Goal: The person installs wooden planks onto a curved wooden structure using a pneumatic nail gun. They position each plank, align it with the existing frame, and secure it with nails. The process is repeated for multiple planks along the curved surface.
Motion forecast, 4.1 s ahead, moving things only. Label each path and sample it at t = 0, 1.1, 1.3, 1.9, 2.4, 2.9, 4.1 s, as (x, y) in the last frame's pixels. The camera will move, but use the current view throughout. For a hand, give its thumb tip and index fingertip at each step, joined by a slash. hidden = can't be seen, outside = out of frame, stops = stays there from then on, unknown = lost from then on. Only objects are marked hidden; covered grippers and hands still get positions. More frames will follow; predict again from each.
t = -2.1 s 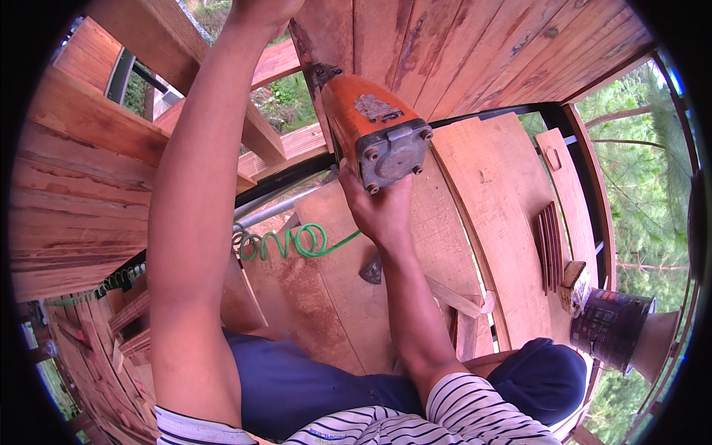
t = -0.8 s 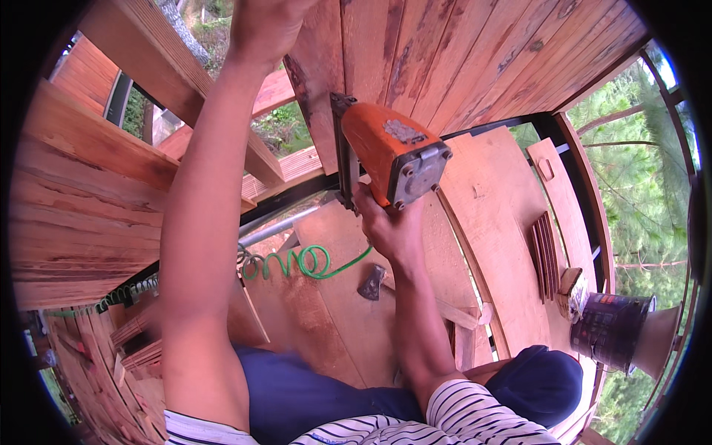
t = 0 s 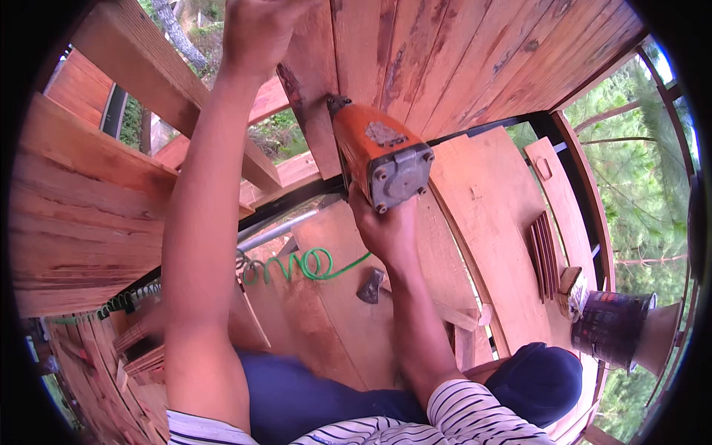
orange pneumatic nail gun: (376, 149) (346, 210) (343, 211) (354, 212) (348, 212) (356, 210) (367, 200)
left hand: outside outside outside outside outside outside (202, 134)/(194, 117)
right hand: (357, 186)/(357, 167) (333, 216)/(334, 199) (328, 217)/(330, 199) (341, 214)/(343, 194) (334, 215)/(336, 198) (343, 211)/(346, 191) (361, 196)/(363, 187)

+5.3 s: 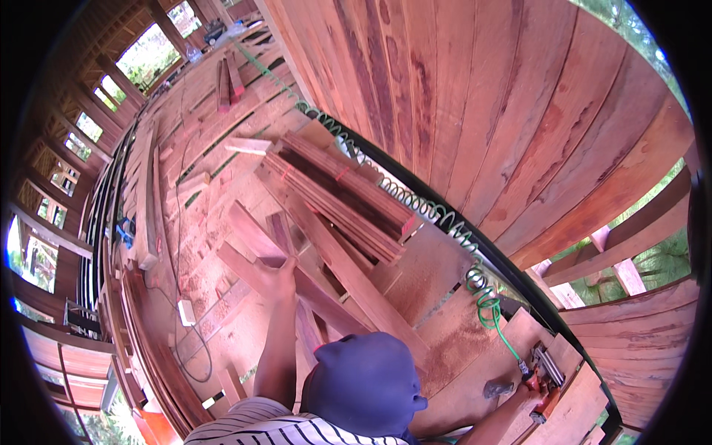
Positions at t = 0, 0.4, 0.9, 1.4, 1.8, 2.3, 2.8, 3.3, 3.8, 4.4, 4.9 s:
orange pneumatic nail gun: (544, 382) (537, 374) (537, 374) (535, 376) (531, 364) (536, 377) (536, 376) (536, 372) (544, 384) hidden hidden
dark reddish-brown wooden plank: (298, 278) (375, 185) hidden (669, 281) (664, 263) (667, 280) (661, 279) (658, 276) (659, 277) stops
left hand: (292, 257)/(270, 256) (242, 29)/(300, 8) unknown
right hand: (550, 377)/(553, 375) (541, 372)/(544, 369) (536, 373)/(541, 370) (535, 375)/(540, 372) (532, 368)/(537, 364) (534, 377)/(540, 374) (536, 374)/(541, 371) (534, 371)/(540, 367) (541, 380)/(547, 380) unknown

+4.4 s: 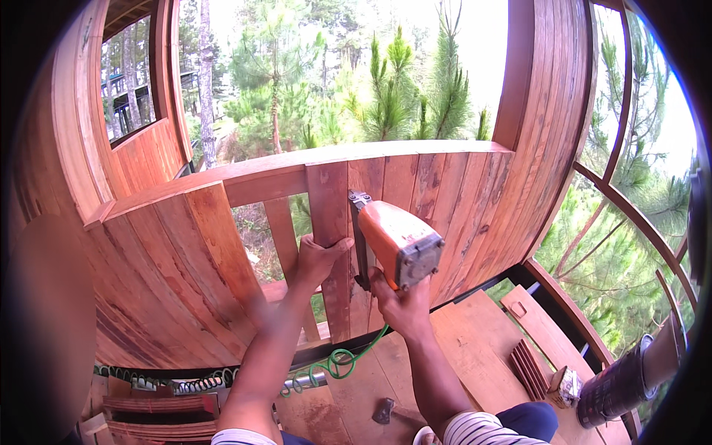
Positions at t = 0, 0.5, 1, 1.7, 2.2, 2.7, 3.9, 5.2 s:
orange pneumatic nail gun: (392, 243) (395, 225) (396, 222) (389, 223) (398, 221) (390, 223) (355, 367) (348, 369)
dark reddish-brown wooden plank: (333, 254) (343, 252) (343, 250) (348, 248) (350, 249) (351, 254) (315, 252) (332, 252)
left hand: (349, 242)/(347, 236) (352, 242)/(348, 237) (350, 239)/(348, 235) (351, 241)/(352, 239) (356, 237)/(352, 239) (363, 238)/(357, 238) (349, 263)/(344, 253) (354, 265)/(350, 257)
right hand: (374, 273)/(381, 257) (371, 256)/(378, 238) (375, 252)/(377, 232) (368, 255)/(370, 235) (373, 258)/(376, 233) (369, 253)/(367, 237) (346, 370)/(349, 358) (340, 371)/(341, 358)

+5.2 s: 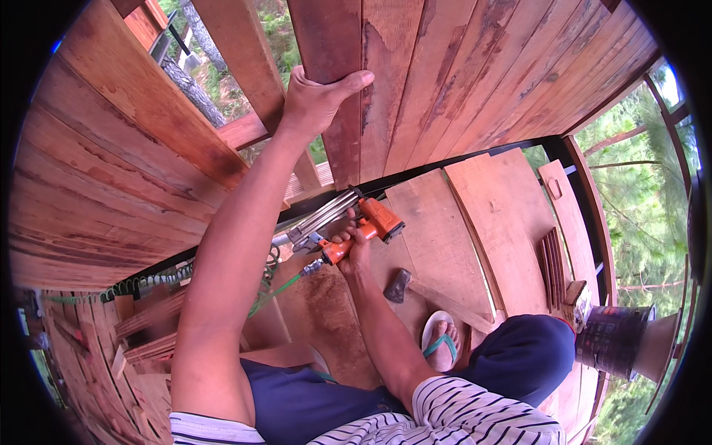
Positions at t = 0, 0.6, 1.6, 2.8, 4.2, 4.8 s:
orange pneumatic nail gun: (356, 225) (356, 226) (349, 230) (406, 227) (386, 227) (392, 226)
dark reddish-brown wooden plank: (335, 69) (332, 73) (332, 76) (330, 47) stops
light brown wooden plank: (270, 356) (270, 356) (270, 356) (270, 356) (211, 64) (208, 46)
left hand: (369, 75)/(363, 65) (370, 76)/(363, 65) (372, 80)/(366, 67) (235, 340)/(226, 335) (239, 7)/(128, 12) unknown
right hand: (346, 229)/(348, 209) (348, 228)/(349, 210) (337, 232)/(341, 214) (406, 229)/(406, 217) (388, 228)/(387, 217) (391, 229)/(390, 216)

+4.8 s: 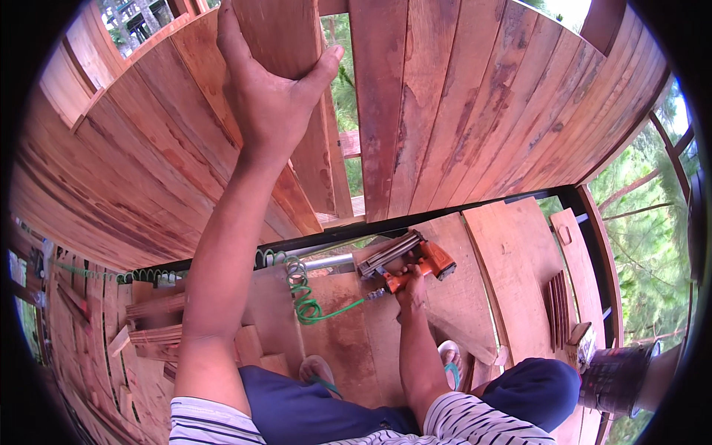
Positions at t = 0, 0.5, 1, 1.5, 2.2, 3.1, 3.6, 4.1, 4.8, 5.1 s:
light brown wooden plank: (291, 83) (305, 110) (297, 105) (299, 112) (307, 115) (301, 122) (311, 120) (305, 123) stops

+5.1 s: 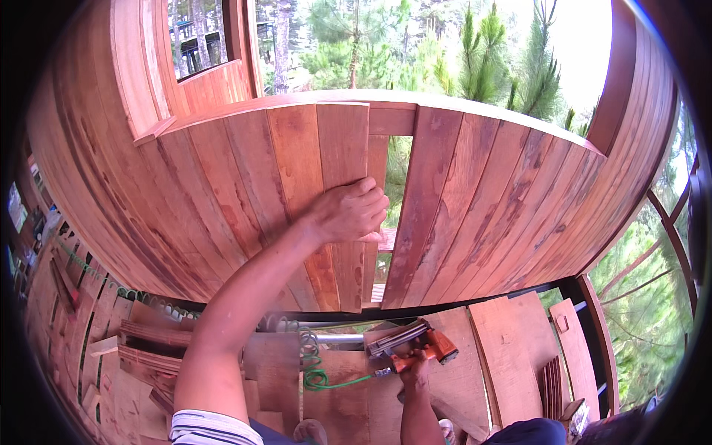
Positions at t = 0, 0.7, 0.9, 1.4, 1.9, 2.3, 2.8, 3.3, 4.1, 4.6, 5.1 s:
orange pneumatic nail gun: (416, 344) (417, 344) (416, 345) (422, 346) (415, 347) (426, 344) (453, 300) (443, 289) (448, 295) (481, 297) (486, 302)
light brown wooden plank: (346, 207) (348, 209) (346, 209) (352, 201) (346, 222) (344, 205) (349, 213) (350, 214) (348, 212) (320, 223) (317, 217)
left hand: (377, 237)/(368, 212) (375, 231)/(368, 214) (375, 230)/(368, 213) (369, 229)/(363, 212) (354, 234)/(359, 214) (358, 236)/(357, 216) (359, 236)/(367, 214) (362, 235)/(367, 215) (353, 233)/(367, 214) (322, 232)/(331, 219) (321, 247)/(336, 215)
right hand: (416, 350)/(417, 341) (416, 351)/(419, 340) (415, 350)/(418, 340) (417, 349)/(417, 340) (415, 351)/(417, 339) (421, 346)/(428, 333) (430, 321)/(433, 313) (417, 309)/(419, 310) (418, 317)/(425, 312) (452, 314)/(457, 311) (455, 320)/(459, 313)

